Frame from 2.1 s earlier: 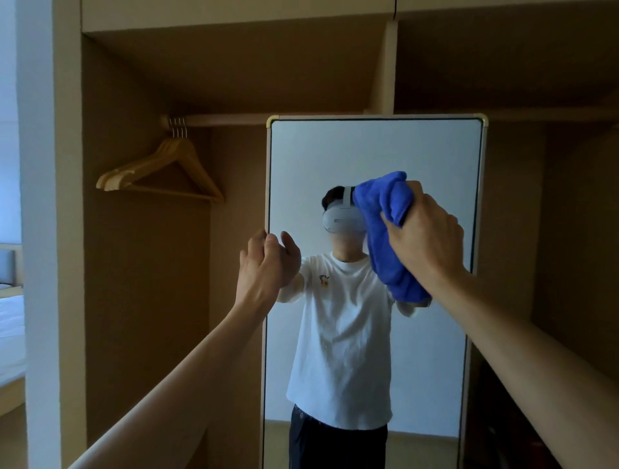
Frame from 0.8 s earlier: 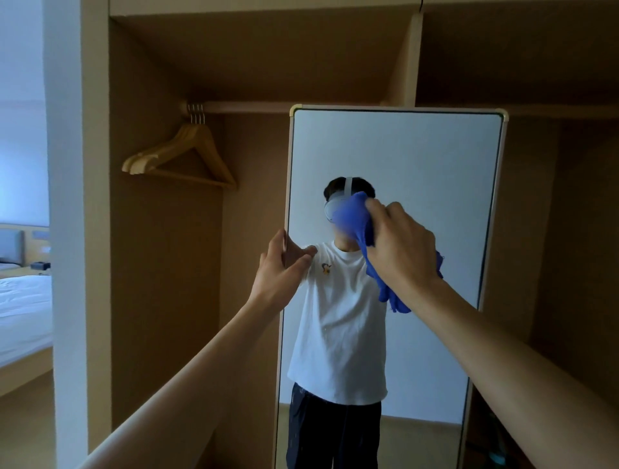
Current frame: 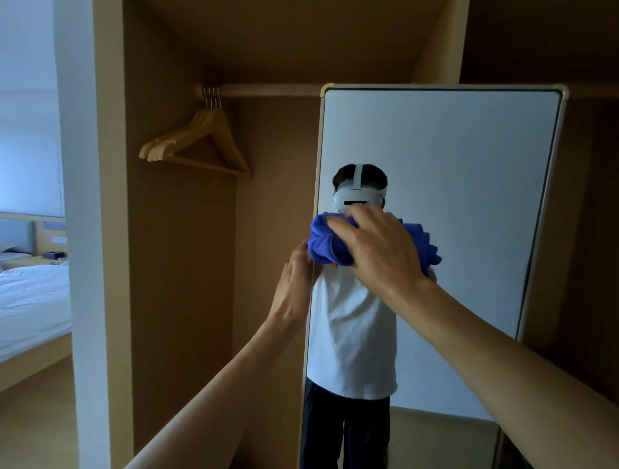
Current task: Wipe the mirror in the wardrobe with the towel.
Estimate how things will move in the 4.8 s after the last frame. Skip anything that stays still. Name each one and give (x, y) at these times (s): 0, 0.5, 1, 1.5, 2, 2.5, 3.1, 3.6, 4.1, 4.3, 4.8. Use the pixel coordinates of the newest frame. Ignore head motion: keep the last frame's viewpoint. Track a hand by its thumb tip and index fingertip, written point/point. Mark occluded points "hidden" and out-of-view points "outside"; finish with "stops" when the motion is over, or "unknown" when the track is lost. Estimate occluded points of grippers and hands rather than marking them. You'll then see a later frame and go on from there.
blue towel: (369, 244) (366, 307) (393, 238) (408, 270) (419, 289) (465, 233) (462, 306) (517, 231) (535, 297) (537, 316) (522, 278)
left hand: (300, 244)/(321, 239) (300, 250)/(322, 254) (323, 262)/(322, 260) (334, 269)/(314, 253) (350, 280)/(312, 258) (356, 278)/(311, 258) (356, 285)/(308, 262) (419, 289)/(389, 253) (488, 320)/(484, 267) (488, 335)/(484, 280) (494, 283)/(493, 235)
right hand: (352, 246)/(336, 219) (344, 308)/(329, 283) (380, 233)/(361, 210) (392, 265)/(373, 244) (405, 287)/(384, 262) (446, 231)/(423, 209) (443, 309)/(420, 287) (499, 233)/(475, 208) (505, 297)/(481, 276) (504, 312)/(482, 293) (521, 271)/(520, 241)

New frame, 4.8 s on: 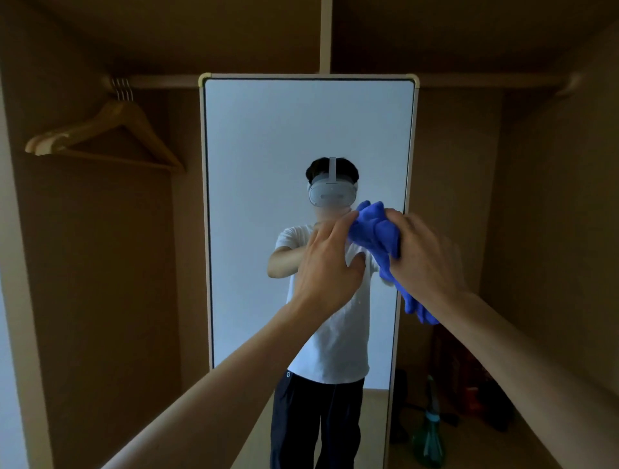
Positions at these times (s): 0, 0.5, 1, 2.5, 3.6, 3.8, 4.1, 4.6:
blue towel: (389, 251) (384, 256) (334, 258) (259, 263) (375, 266) (339, 265) (279, 265) (219, 275)
left hand: (357, 257)/(356, 213) (369, 262)/(356, 213) (277, 251)/(271, 216) (222, 259)/(210, 234) (224, 268)/(204, 237) (222, 272)/(203, 239) (212, 274)/(207, 243) (178, 265)/(211, 270)
right hand: (388, 245)/(387, 218) (378, 252)/(393, 229) (331, 250)/(342, 227) (264, 259)/(269, 228) (375, 256)/(394, 235) (335, 251)/(351, 235) (279, 254)/(291, 236) (229, 269)/(225, 246)

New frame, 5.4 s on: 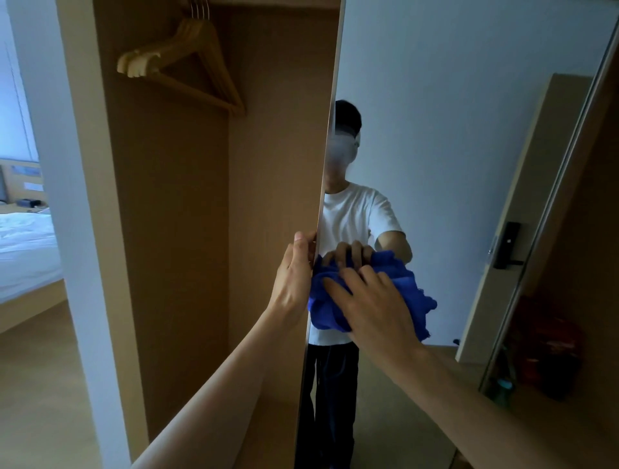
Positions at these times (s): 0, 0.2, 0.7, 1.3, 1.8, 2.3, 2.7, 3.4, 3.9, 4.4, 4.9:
blue towel: (368, 302) (368, 290) (406, 226) (410, 291) (473, 224) (460, 303) (515, 227) (501, 309) (524, 272) (495, 309) (504, 287)
left hand: (298, 233)/(322, 233) (302, 234)/(326, 236) (312, 243)/(323, 245) (325, 254)/(330, 250) (339, 268)/(318, 254) (343, 271)/(321, 255) (347, 275)/(308, 256) (348, 278)/(307, 256) (349, 281)/(308, 257) (345, 284)/(308, 257) (341, 284)/(314, 263)
right hand: (344, 309)/(333, 280) (349, 289)/(336, 264) (386, 221)/(375, 200) (389, 287)/(372, 267) (449, 225)/(433, 200) (439, 299)/(416, 282) (487, 227)/(473, 198) (480, 304)/(462, 282) (504, 267)/(492, 241) (497, 311)/(505, 274) (514, 279)/(525, 270)

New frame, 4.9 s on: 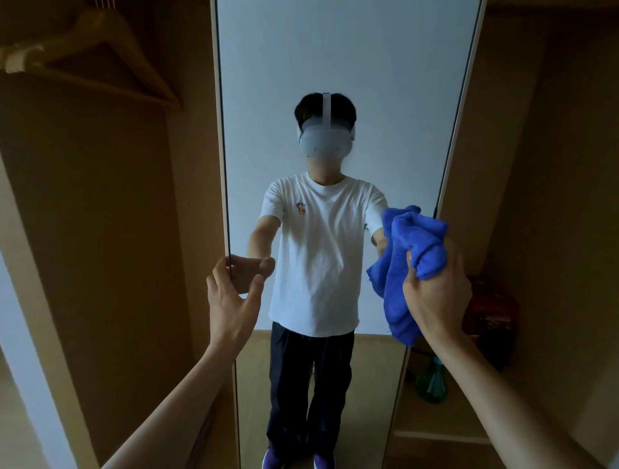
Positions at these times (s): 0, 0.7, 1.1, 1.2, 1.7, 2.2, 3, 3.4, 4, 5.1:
blue towel: (410, 269) (295, 263) (232, 263) (229, 263) (296, 262) (408, 271) (358, 272) (279, 276) (264, 291) (271, 326)
left hand: (256, 276)/(230, 256) (221, 265)/(237, 262) (212, 262)/(238, 267) (214, 262)/(236, 266) (232, 271)/(233, 259) (236, 276)/(230, 262) (221, 282)/(226, 263) (210, 281)/(230, 267) (203, 284)/(231, 277) (212, 291)/(236, 293)
right hand: (418, 260)/(428, 250) (293, 265)/(305, 229) (225, 251)/(252, 234) (218, 253)/(247, 234) (300, 250)/(315, 236) (412, 265)/(432, 241) (364, 258)/(370, 256) (280, 275)/(287, 249) (254, 284)/(248, 267) (253, 326)/(244, 299)

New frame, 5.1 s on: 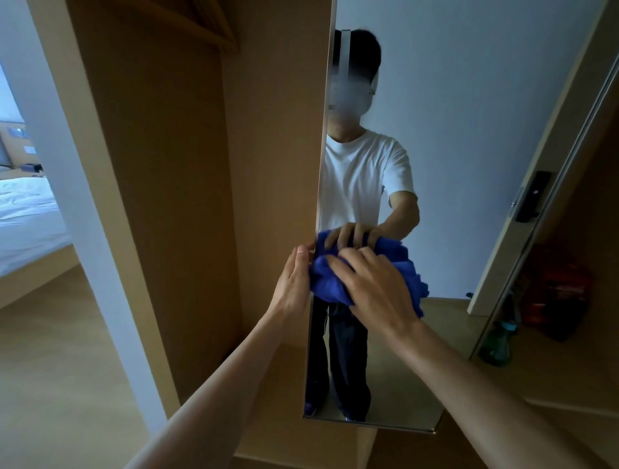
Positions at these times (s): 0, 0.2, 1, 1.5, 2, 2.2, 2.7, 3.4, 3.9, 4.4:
blue towel: (364, 282) (373, 244) (362, 304) (413, 244) (400, 312) (407, 303) (467, 246) (460, 303) (499, 273) (483, 334)
left hand: (302, 245)/(325, 248) (300, 243)/(326, 247) (305, 249)/(322, 245) (323, 258)/(318, 253) (334, 271)/(320, 261) (342, 276)/(317, 255) (354, 276)/(308, 253) (353, 282)/(310, 255) stops
right hand: (344, 281)/(335, 254) (358, 239)/(345, 216) (342, 306)/(333, 286) (393, 240)/(379, 218) (376, 318)/(365, 294) (388, 302)/(375, 279) (441, 242)/(427, 219) (439, 300)/(425, 276) (471, 271)/(461, 244) (462, 330)/(446, 306)

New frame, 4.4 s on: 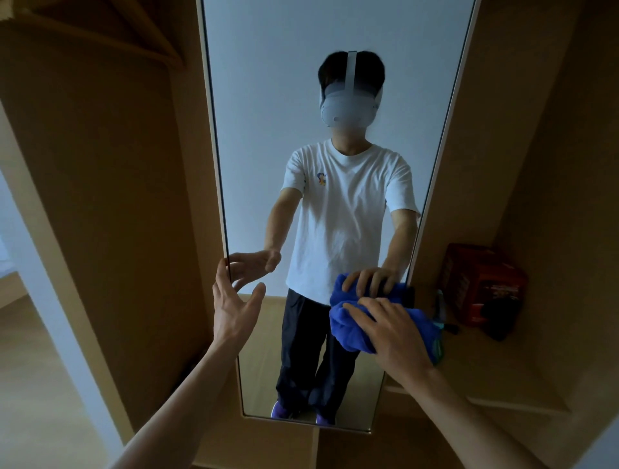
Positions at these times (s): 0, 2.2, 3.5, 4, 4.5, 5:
blue towel: (383, 329) (246, 278) (335, 289) (277, 298) (268, 328) (269, 347)
left hand: (261, 283)/(222, 257) (223, 267)/(233, 258) (221, 285)/(235, 271) (212, 290)/(233, 287) (212, 293)/(234, 296) (212, 295)/(235, 296)
right hand: (365, 326)/(352, 303) (251, 283)/(263, 258) (341, 301)/(350, 275) (270, 301)/(259, 271) (248, 334)/(239, 305) (252, 349)/(243, 322)

